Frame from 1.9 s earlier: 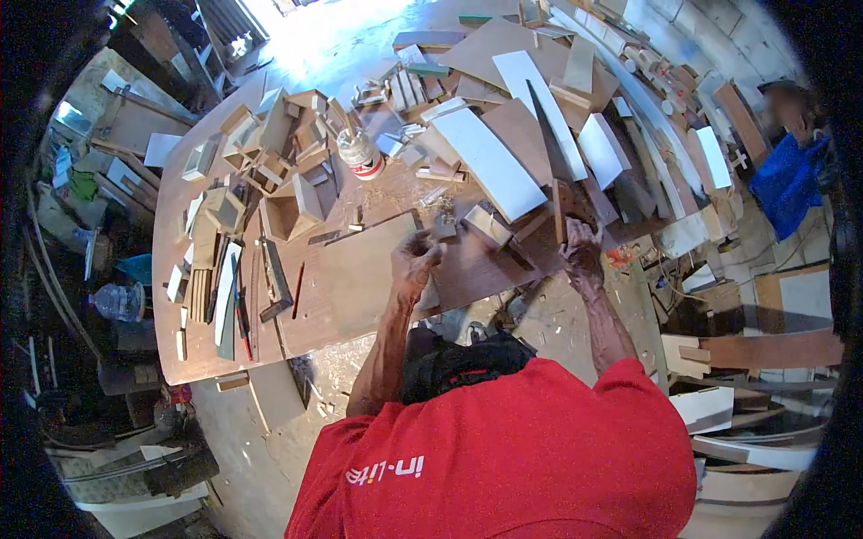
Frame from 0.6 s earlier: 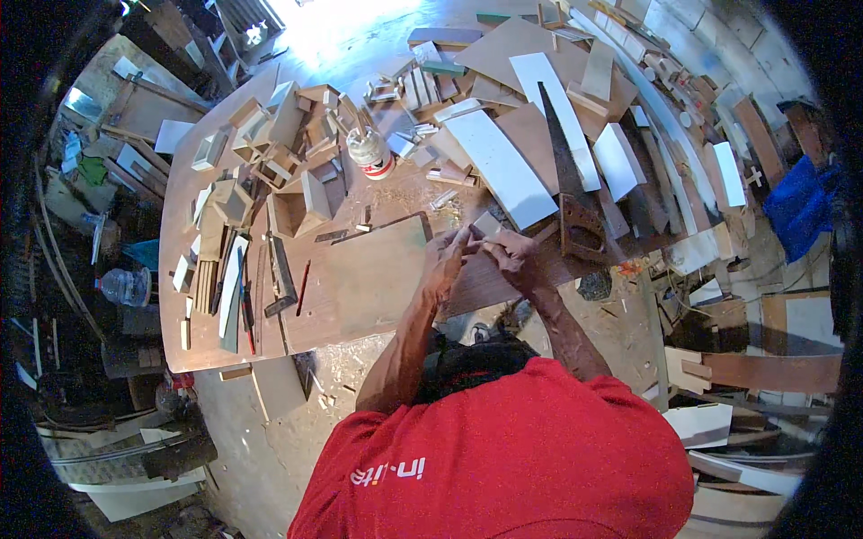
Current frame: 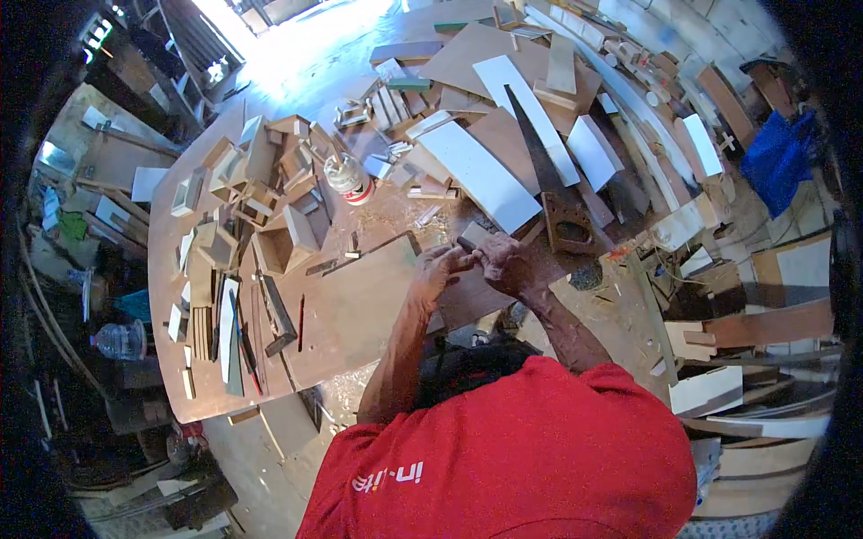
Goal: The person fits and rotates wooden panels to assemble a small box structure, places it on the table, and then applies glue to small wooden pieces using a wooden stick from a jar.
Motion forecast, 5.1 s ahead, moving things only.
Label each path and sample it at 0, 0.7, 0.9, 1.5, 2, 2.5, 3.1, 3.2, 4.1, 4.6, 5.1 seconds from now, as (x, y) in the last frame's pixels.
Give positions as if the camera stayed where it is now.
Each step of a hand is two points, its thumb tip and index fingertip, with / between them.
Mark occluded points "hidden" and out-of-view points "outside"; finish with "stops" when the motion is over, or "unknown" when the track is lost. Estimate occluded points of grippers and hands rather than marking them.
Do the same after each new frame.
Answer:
hand saw with wooden handle: (550, 182) (550, 182) (550, 182) (548, 181) (552, 182) (566, 174) (559, 168) (559, 163) hidden hidden hidden
white rectangular board: (480, 174) (480, 174) (480, 174) (480, 174) (443, 191) (425, 241) (417, 244) (422, 242) stops
brown plywood sheet: (506, 146) (506, 146) (506, 146) (506, 146) (506, 146) (506, 146) (506, 146) (506, 146) (504, 160) (501, 164) (507, 168)
dark flat metal blade: (468, 245) (469, 250) (480, 255) (517, 271) stops
left hand: (455, 248)/(463, 248) (447, 263)/(441, 247) (454, 260)/(448, 247) (485, 197)/(478, 207) (435, 218)/(426, 205) (412, 263)/(410, 256) (412, 264)/(402, 252) (414, 264)/(401, 251) (421, 271)/(402, 252) stops
right hand: (479, 252)/(485, 251) (484, 251)/(490, 260) (509, 239)/(512, 248) (548, 247)/(561, 237) (554, 242)/(565, 235) (568, 226)/(579, 225) (563, 221)/(574, 212) (556, 207)/(567, 192) (517, 158)/(531, 127) (506, 150)/(512, 130) (503, 142)/(516, 134)

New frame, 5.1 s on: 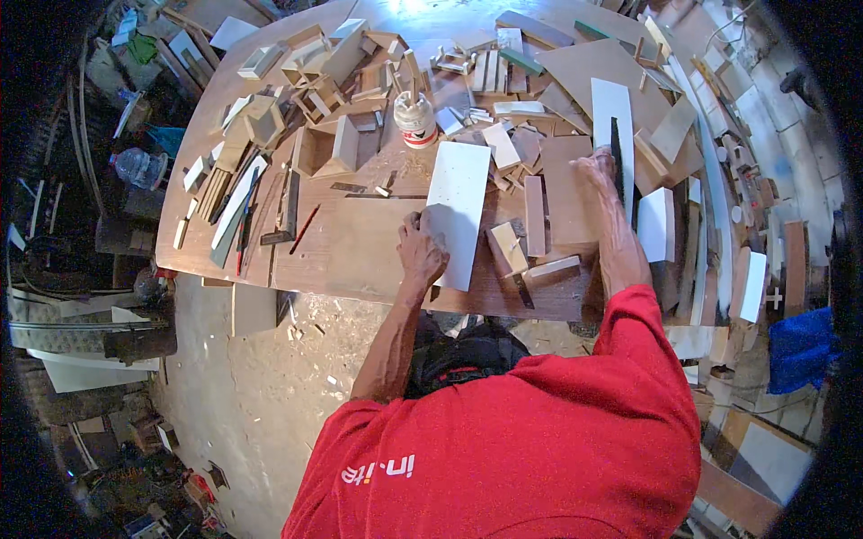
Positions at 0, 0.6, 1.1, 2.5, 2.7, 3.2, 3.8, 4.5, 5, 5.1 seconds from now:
small brown wooden panel: (526, 146) (526, 146) (527, 145) (353, 200) (322, 180) (316, 168) (317, 169) (305, 172) stops
brown plywood sheet: (566, 189) (580, 183) (590, 184) stops
left hand: (440, 240)/(427, 212) (437, 239)/(424, 216) (438, 239)/(425, 214) (348, 205)/(353, 193) (314, 184)/(316, 179) (308, 170)/(313, 163) (310, 173)/(314, 163) (308, 177)/(295, 155) (309, 178)/(306, 159) (313, 177)/(312, 160)
right hand: (576, 163)/(593, 163) (598, 143)/(611, 137) (536, 159)/(549, 137) (383, 191)/(375, 183) (364, 183)/(357, 173) (387, 211)/(389, 208) (385, 212)/(385, 208) (338, 164)/(328, 156) (353, 168)/(341, 149) (353, 169)/(343, 149)

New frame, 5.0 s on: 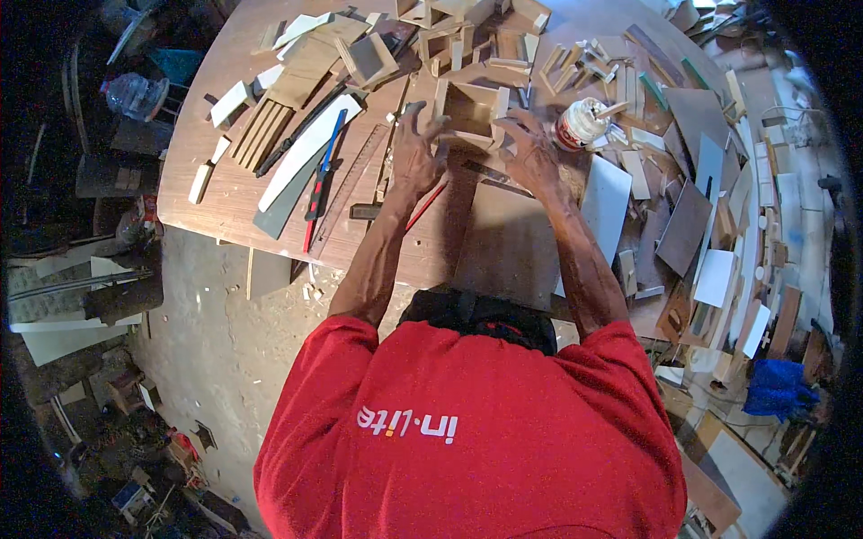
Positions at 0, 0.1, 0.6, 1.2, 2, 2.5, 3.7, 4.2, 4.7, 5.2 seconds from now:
left hand: (440, 143)/(442, 118) (447, 144)/(451, 123) (451, 141)/(451, 127) (438, 168)/(424, 134) (441, 165)/(438, 142) (426, 108)/(430, 110) (437, 108)/(444, 103) (437, 111)/(440, 100) (420, 100)/(429, 99) (436, 158)/(437, 139)
right hand: (506, 151)/(500, 125) (506, 152)/(501, 125) (498, 148)/(498, 126) (494, 164)/(503, 147) (495, 164)/(502, 153) (502, 125)/(502, 111) (493, 128)/(495, 113) (489, 123)/(492, 110) (504, 142)/(503, 120) (511, 154)/(513, 142)

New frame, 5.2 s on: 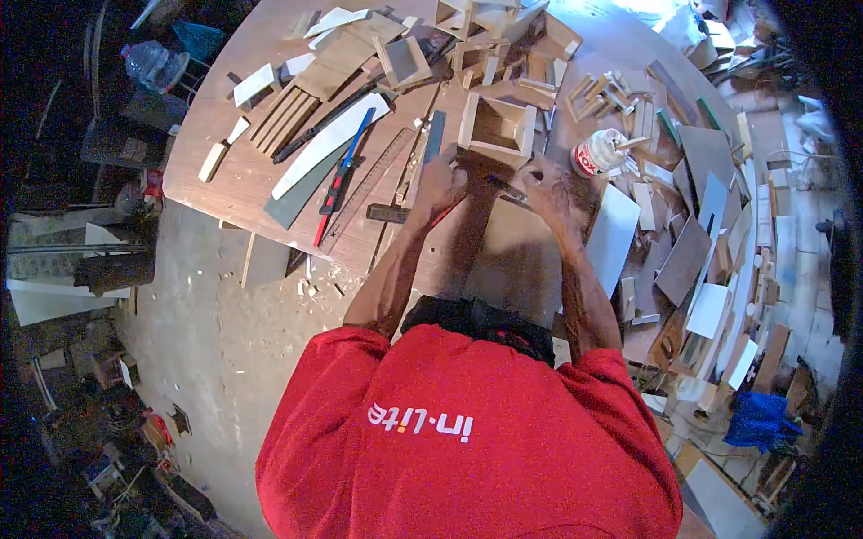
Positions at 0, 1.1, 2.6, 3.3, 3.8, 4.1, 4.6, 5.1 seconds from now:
left hand: (459, 169)/(461, 149) (472, 140)/(465, 140) (467, 140)/(466, 148) (464, 139)/(466, 149) (465, 136)/(468, 142) (465, 140)/(463, 154) (468, 141)/(468, 147) (450, 141)/(457, 147)
right hand: (531, 173)/(534, 162) (528, 160)/(529, 156) (510, 163)/(520, 151) (512, 158)/(517, 155) (517, 166)/(519, 142) (510, 176)/(515, 144) (523, 182)/(532, 163) (515, 182)/(519, 171)

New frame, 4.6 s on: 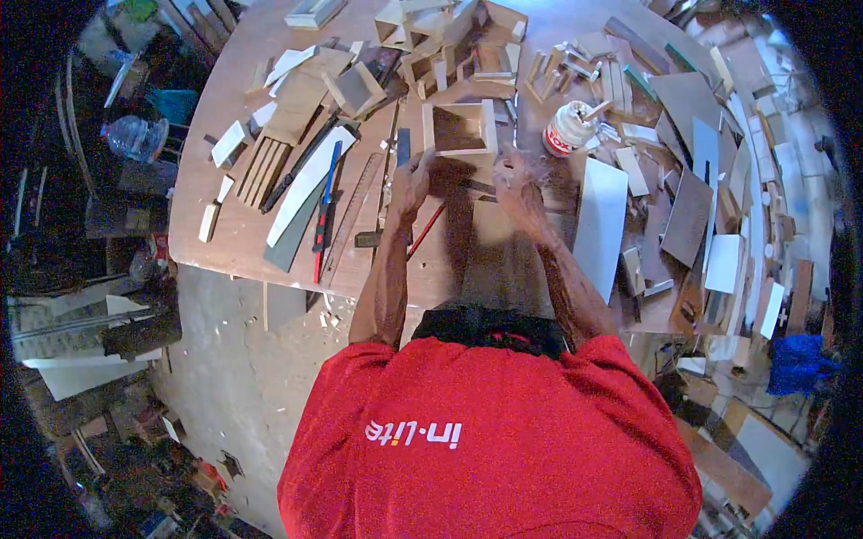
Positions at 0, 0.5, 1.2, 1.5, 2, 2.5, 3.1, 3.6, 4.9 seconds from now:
open wooden box: (460, 132) (458, 131) (459, 130) (456, 135) (461, 133) (458, 136) (444, 142) (449, 144) (465, 140)
small brown wooden panel: (461, 156) (454, 158) (451, 159) (437, 163) (441, 162) (417, 153) (400, 140) (406, 142) (417, 156)
left hand: (430, 153)/(434, 158) (414, 157)/(425, 160) (417, 153)/(424, 154) (405, 144)/(414, 145) (425, 168)/(423, 161) (410, 151)/(413, 145) (397, 136)/(404, 139) (388, 154)/(394, 154) (445, 194)/(430, 161)
right hand: (496, 177)/(502, 156) (489, 179)/(492, 167) (492, 184)/(493, 167) (486, 199)/(487, 177) (494, 158)/(496, 134) (505, 181)/(514, 155) (468, 194)/(475, 162) (481, 170)/(496, 134) (492, 179)/(500, 146)

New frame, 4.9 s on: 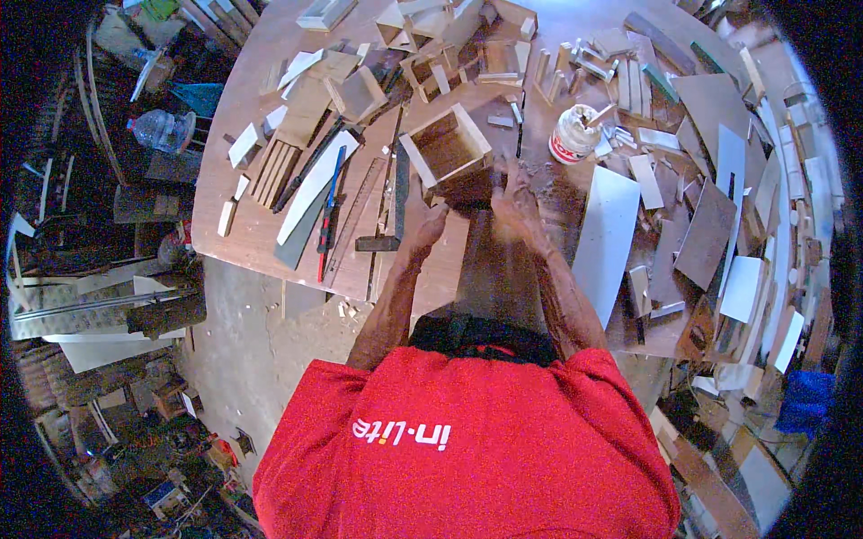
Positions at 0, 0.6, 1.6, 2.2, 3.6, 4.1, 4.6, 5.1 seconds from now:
small brown wooden panel: (418, 162) (417, 159) (428, 99) (479, 126) (549, 143) (489, 123) (509, 131) (507, 131)
wooden glue stick: (601, 115) (601, 115) (601, 115) (601, 120) (635, 159) (611, 149) (583, 158) (571, 157)
left hand: (444, 201)/(430, 167) (413, 138)/(402, 116) (414, 104)/(418, 94) (461, 134)/(466, 125) (518, 150)/(523, 136) (492, 137)/(498, 132) (487, 133)/(498, 130) (484, 133)/(496, 130)
right hand: (496, 186)/(506, 152) (496, 181)/(500, 157) (488, 150)/(488, 136) (593, 105)/(605, 113) (690, 185)/(676, 183) (646, 209)/(640, 197) (613, 217)/(616, 195) (604, 216)/(602, 201)

